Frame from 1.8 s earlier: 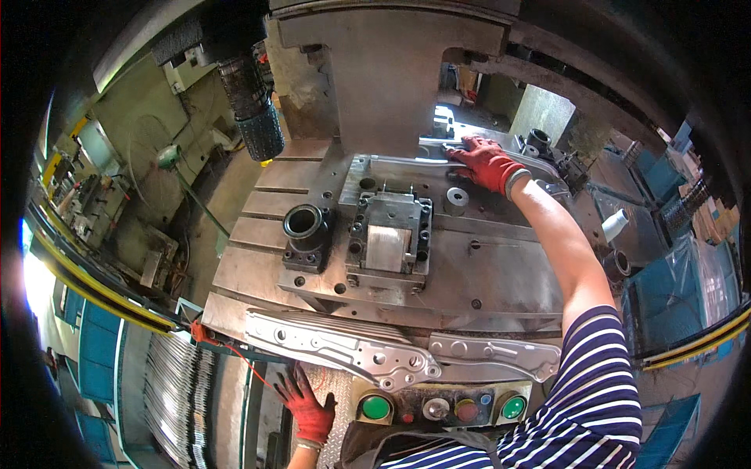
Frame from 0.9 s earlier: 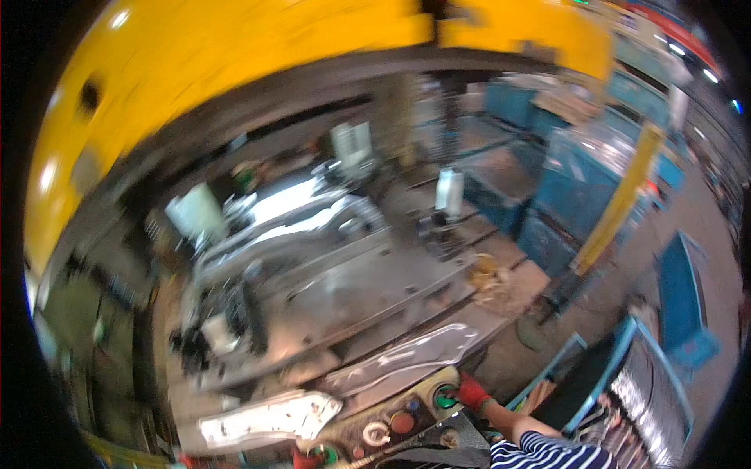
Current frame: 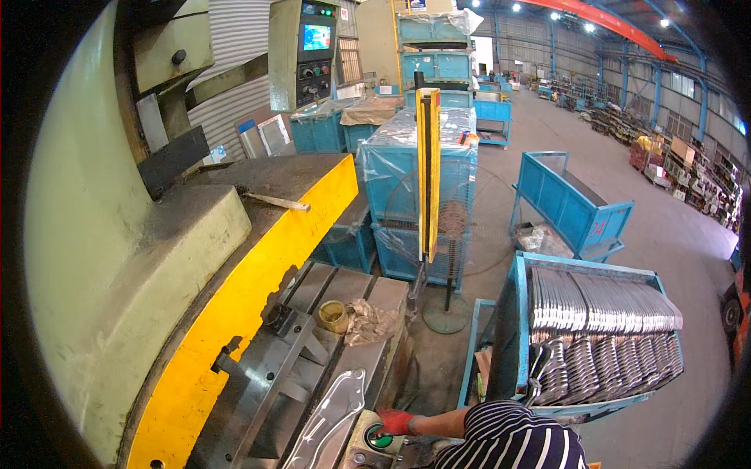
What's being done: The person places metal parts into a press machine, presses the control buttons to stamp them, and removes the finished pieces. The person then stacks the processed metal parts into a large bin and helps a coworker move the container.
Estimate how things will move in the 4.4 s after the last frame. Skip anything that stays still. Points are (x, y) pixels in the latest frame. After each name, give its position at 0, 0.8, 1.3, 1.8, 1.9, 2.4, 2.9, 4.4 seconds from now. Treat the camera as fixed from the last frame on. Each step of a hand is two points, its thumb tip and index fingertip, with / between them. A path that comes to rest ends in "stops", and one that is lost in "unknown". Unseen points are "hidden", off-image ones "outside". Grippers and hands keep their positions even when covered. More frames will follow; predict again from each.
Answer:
stamped silver metal bracket: (164, 376) (164, 376) (164, 376) (164, 376) (164, 376) (164, 376) (164, 376) outside
stamped silver metal bracket: (329, 419) (321, 429) (334, 433) (342, 422) (332, 415) (250, 355) (246, 345) (269, 337)
left hand: outside outside outside outside outside (288, 384)/(234, 375) (318, 392)/(269, 386) outside
right hand: (374, 434)/(376, 413) (347, 424)/(349, 410) (341, 451)/(311, 443) (353, 434)/(318, 425) (348, 425)/(311, 409) (218, 331)/(219, 342) (234, 330)/(231, 341) (241, 318)/(231, 319)

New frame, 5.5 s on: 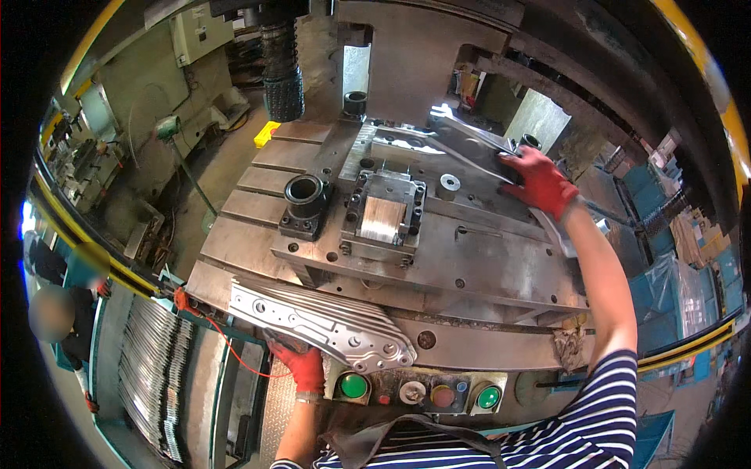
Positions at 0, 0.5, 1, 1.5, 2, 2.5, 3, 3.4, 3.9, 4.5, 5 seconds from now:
stamped silver metal bracket: (505, 164) (461, 158) (473, 158) (459, 161) (446, 152) (446, 152) (446, 152) hidden hidden hidden hidden
stack of silver metal brackets: (323, 320) (323, 325) (324, 323) (324, 323) (316, 322) (317, 322) (335, 307) (328, 294) (293, 298) (263, 299) (225, 319)
left hand: (314, 339)/(269, 333) (315, 353)/(300, 335) (312, 354)/(320, 346) (318, 339)/(324, 330) (328, 329)/(324, 322) (314, 317)/(314, 315) (344, 318)/(328, 322) (341, 309)/(346, 304) (341, 334)/(336, 311) (276, 331)/(281, 323) (230, 359)/(242, 357)
right hand: (508, 185)/(503, 159) (449, 163)/(440, 142) (455, 165)/(447, 145) (451, 166)/(454, 142) (352, 340)/(346, 296) (330, 299)/(331, 284) (361, 277)/(368, 292) (361, 278)/(362, 287) (279, 310)/(283, 307) (273, 309)/(272, 303) (285, 294)/(273, 291)

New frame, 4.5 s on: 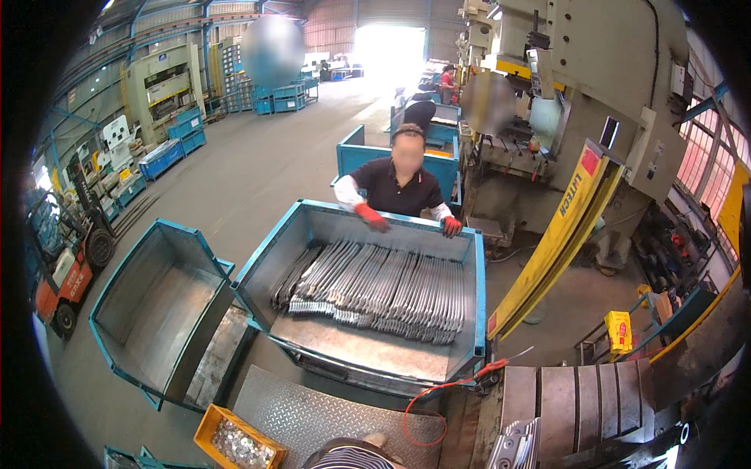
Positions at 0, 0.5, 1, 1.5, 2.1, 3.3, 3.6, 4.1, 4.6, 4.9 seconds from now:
stack of silver metal brackets: (515, 448) (499, 429) (376, 352) (317, 326) (337, 329) (452, 295) (453, 296) (455, 284) stops
left hand: outside (466, 452)/(470, 461) (353, 345)/(360, 355) (300, 318)/(310, 323) (319, 317)/(333, 324) (451, 290)/(436, 276) (453, 286)/(439, 274) (447, 299)/(434, 284) (324, 334)/(311, 314) (285, 313)/(271, 299)
right hand: (506, 457)/(508, 450) (524, 468)/(525, 455) (393, 352)/(401, 349) (335, 322)/(342, 327) (345, 315)/(357, 326) (457, 320)/(481, 312) (455, 323)/(479, 314) (457, 329)/(483, 314) (467, 330)/(493, 312) (432, 339)/(456, 329)

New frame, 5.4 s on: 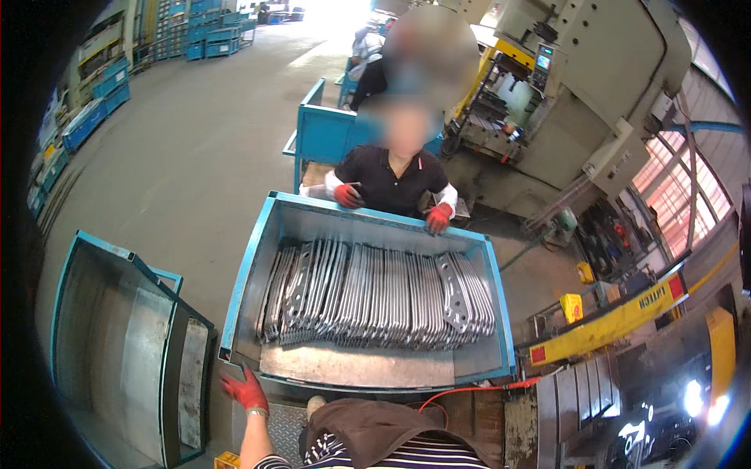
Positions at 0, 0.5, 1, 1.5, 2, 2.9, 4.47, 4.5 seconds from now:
large blue wheeled bin: (370, 293) (369, 291) (363, 300) (367, 293) (369, 301) (357, 313) (360, 301) (360, 301)
left hand: (246, 366)/(217, 368) (258, 328)/(226, 307) (258, 328)/(228, 306) (256, 328)/(226, 306) (251, 326)/(226, 307) (250, 329)/(222, 306) (368, 438)/(349, 439) (369, 440)/(350, 439)
right hand: (449, 444)/(457, 437) (454, 429)/(459, 422) (456, 436)/(460, 428) (442, 431)/(445, 425) (449, 429)/(453, 420) (477, 442)/(480, 437) (487, 442)/(485, 436) (487, 443)/(485, 437)

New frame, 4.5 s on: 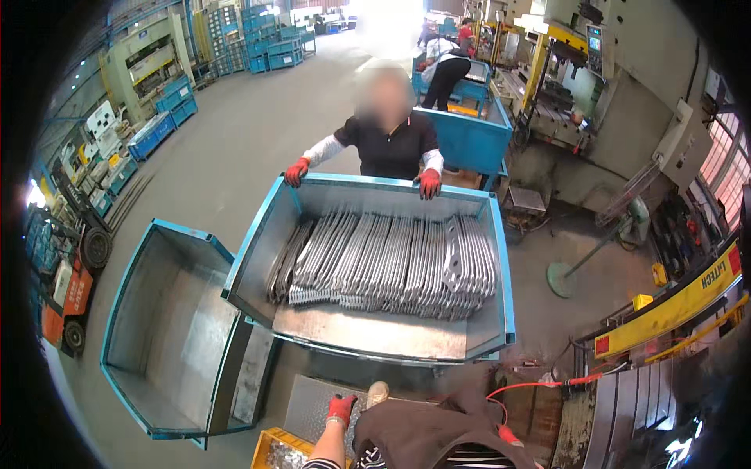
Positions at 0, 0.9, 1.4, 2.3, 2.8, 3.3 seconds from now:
left hand: (354, 397)/(340, 396) (367, 412)/(356, 405) (366, 417)/(357, 414) (375, 458)/(368, 447) (376, 463)/(378, 459) (438, 439)/(436, 435)
right hand: (488, 428)/(489, 422) (482, 445)/(488, 440) outside outside outside outside

